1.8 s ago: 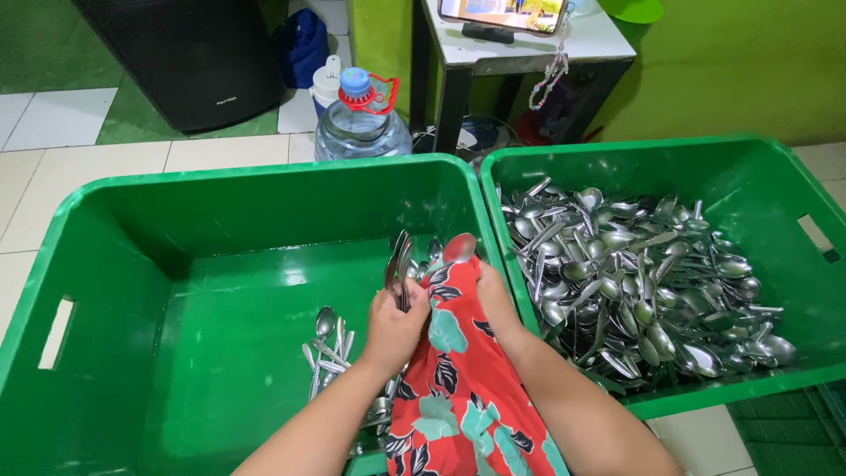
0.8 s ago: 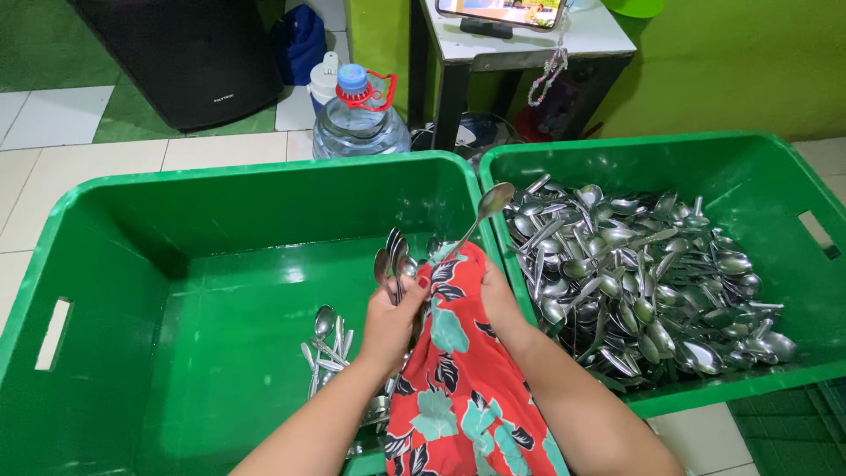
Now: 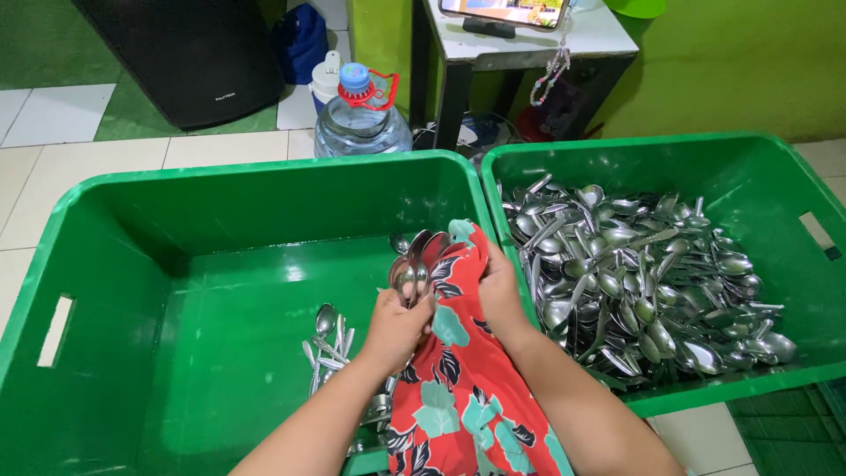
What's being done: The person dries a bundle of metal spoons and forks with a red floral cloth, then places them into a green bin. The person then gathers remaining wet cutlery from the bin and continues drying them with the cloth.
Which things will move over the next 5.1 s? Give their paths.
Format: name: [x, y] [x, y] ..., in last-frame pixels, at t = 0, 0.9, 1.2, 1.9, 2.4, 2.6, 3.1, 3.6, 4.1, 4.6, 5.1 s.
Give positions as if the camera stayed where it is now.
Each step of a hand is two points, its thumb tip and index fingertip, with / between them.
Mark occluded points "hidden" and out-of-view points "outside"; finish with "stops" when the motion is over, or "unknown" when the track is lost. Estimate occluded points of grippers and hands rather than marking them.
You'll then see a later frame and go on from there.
red floral cloth: [465, 370] [472, 369] [478, 363] [463, 375] [478, 363] [469, 370] [480, 364] [467, 371] [479, 363] [481, 364] [475, 369]
bunch of metal spoons: [412, 275] [414, 277] [413, 277] [406, 276] [395, 272] [396, 274] [394, 266] [411, 276] [421, 284] [419, 284] [414, 286]
metal spoon: [436, 254] [450, 272] [454, 277] [452, 255] [471, 251] [463, 239] [547, 228] hidden hidden hidden hidden
left hand: [437, 298]/[437, 311] [435, 290]/[431, 302] [438, 291]/[431, 304] [429, 291]/[427, 301] [436, 286]/[427, 301] [438, 285]/[426, 300] [408, 283]/[426, 282] [437, 292]/[444, 285] [452, 300]/[446, 316] [451, 303]/[445, 318] [440, 294]/[431, 313]
right hand: [445, 271]/[458, 240] [457, 255]/[470, 235] [470, 259]/[478, 244] [445, 273]/[445, 269] [493, 238]/[485, 250] [472, 254]/[461, 261] [502, 249]/[478, 252] [441, 275]/[454, 251] [477, 252]/[477, 251] [489, 250]/[477, 256] [467, 264]/[462, 271]

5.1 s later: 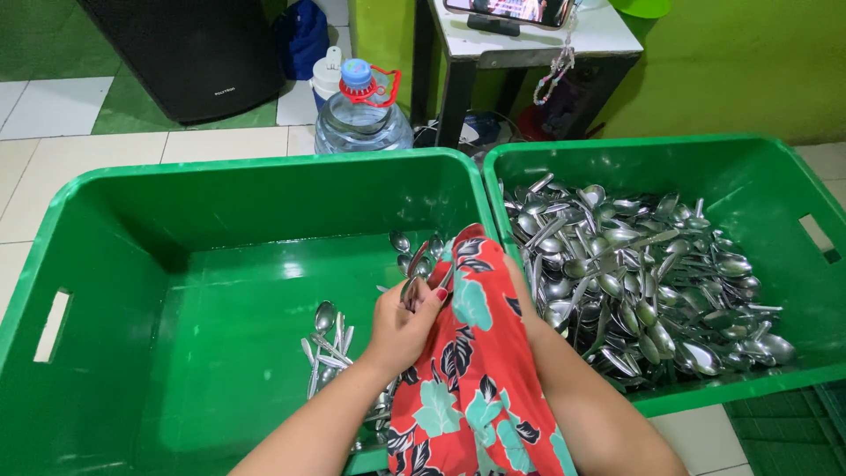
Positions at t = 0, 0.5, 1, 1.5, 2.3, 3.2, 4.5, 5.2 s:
bunch of metal spoons: [415, 283] [404, 276] [396, 272] [391, 264] [424, 281] [424, 291] [409, 286] [394, 269]
metal spoon: [452, 268] [462, 251] [480, 242] [486, 231] hidden hidden hidden hidden
metal spoon: hidden hidden hidden hidden hidden [458, 275] [472, 253] [548, 224]
left hand: [441, 292]/[432, 311] [433, 290]/[431, 303] [433, 284]/[425, 303] [426, 285]/[420, 296] [437, 286]/[435, 323] [439, 297]/[443, 320] [435, 283]/[439, 305] [417, 288]/[416, 290]
right hand: [469, 262]/[463, 269] [483, 246]/[467, 256] [486, 237]/[469, 244] [459, 272]/[453, 263] [447, 268]/[457, 247] [480, 249]/[482, 240] [495, 246]/[483, 249] [490, 257]/[477, 250]

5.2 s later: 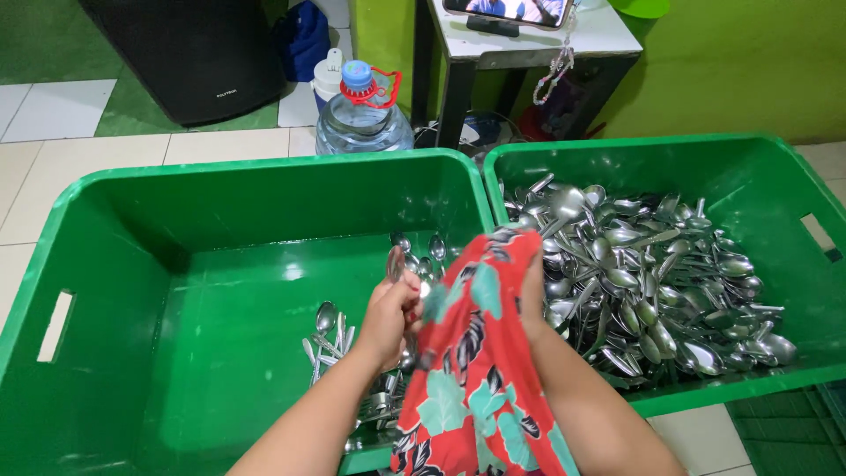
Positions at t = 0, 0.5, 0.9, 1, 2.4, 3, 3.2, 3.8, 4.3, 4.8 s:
red floral cloth: [481, 364] [468, 384] [480, 364] [478, 364] [482, 363] [462, 373] [478, 364] [489, 350] [489, 406] [452, 449]
metal spoon: hidden hidden [456, 278] [454, 280] [474, 253] [478, 230] [522, 206] hidden hidden hidden
left hand: [418, 289]/[417, 291] [439, 325]/[442, 326] [444, 299]/[453, 323] [443, 298]/[449, 326] [428, 290]/[442, 307] [427, 284]/[429, 308] [419, 270]/[426, 290] [461, 335]/[430, 256] [420, 393]/[408, 393] [392, 448]/[374, 420]
right hand: [490, 257]/[477, 251] [423, 305]/[430, 278] [478, 258]/[480, 262] [470, 252]/[470, 264] [469, 266]/[460, 272] [441, 283]/[447, 256] [506, 234]/[484, 247] [515, 256]/[497, 265] [529, 309]/[508, 317] [471, 400]/[472, 370]

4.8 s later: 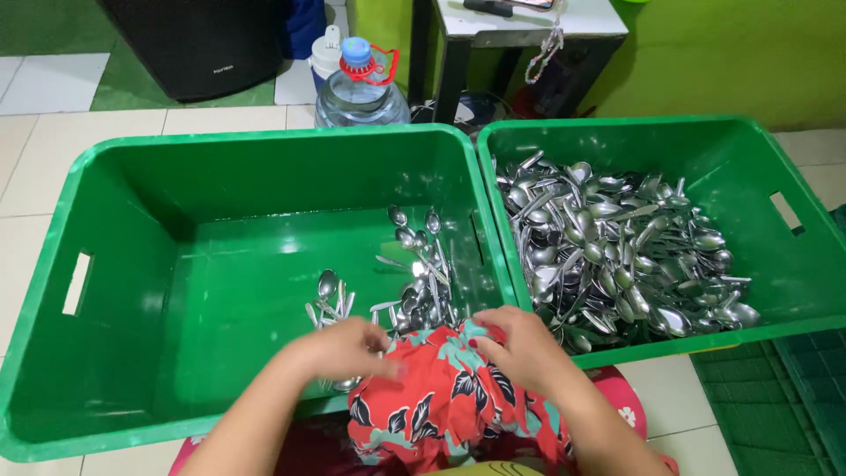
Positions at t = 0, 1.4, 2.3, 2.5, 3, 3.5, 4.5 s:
red floral cloth: [456, 397] [421, 364] stops
small pile of wet cutlery: [407, 297] [407, 281] [415, 264] [415, 268] [403, 248] [405, 263] [396, 258]
left hand: [408, 375]/[390, 360] [326, 195]/[320, 196] [332, 208]/[327, 205] [335, 210]/[329, 208] [336, 212]/[330, 211] [330, 219]/[324, 217] [334, 224]/[330, 219]
right hand: [476, 340]/[476, 318] [389, 361]/[366, 370] [420, 368]/[426, 364] [418, 362]/[425, 358] [414, 283]/[421, 291] [437, 284]/[442, 283] [425, 267]/[429, 270]

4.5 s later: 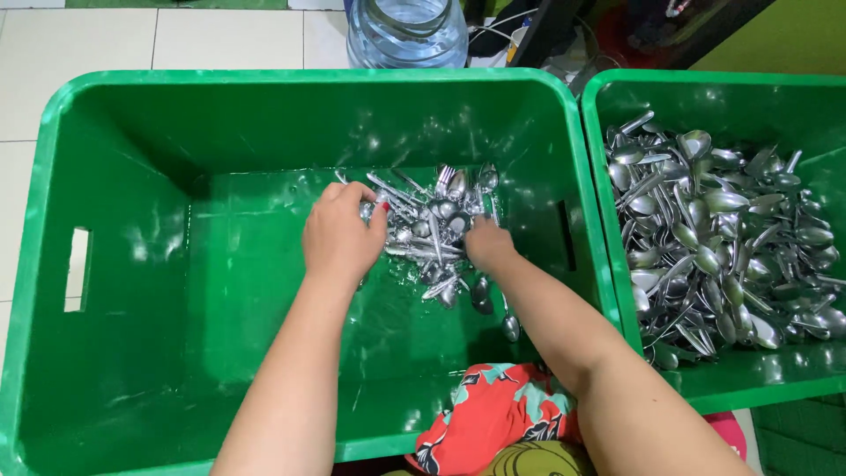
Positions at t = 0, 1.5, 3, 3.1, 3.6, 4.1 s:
bunch of metal forks: hidden [405, 204] [382, 217] [376, 216] [365, 217] [368, 217]
left hand: [379, 213]/[373, 205] [423, 217]/[419, 214] [409, 206]/[387, 205] [400, 196]/[382, 206] [382, 176]/[371, 198] [390, 184]/[372, 204]
right hand: [473, 245]/[475, 246] [481, 249]/[490, 239] [435, 200]/[429, 176] [448, 235]/[435, 203] [452, 258]/[451, 235] [458, 227]/[459, 218]

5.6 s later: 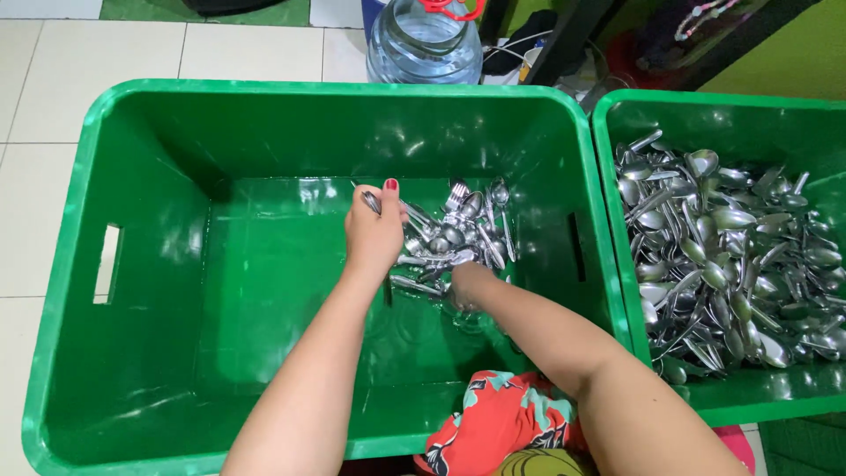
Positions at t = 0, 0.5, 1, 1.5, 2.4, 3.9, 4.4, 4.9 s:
bunch of metal forks: [377, 219] [380, 219] [379, 215] [388, 219] [401, 223] [393, 234] stops
left hand: [391, 178]/[391, 203] [398, 182]/[383, 205] [389, 173]/[382, 190] [407, 186]/[401, 205] [415, 192]/[398, 189] [406, 198]/[382, 198] [412, 203]/[392, 200] [418, 201]/[398, 201]
right hand: [464, 308]/[467, 295] [414, 215]/[412, 211] [391, 225]/[385, 213] [405, 276]/[415, 278] [414, 210]/[399, 195] [432, 236]/[410, 221] [485, 229]/[496, 214] [475, 236]/[473, 221]

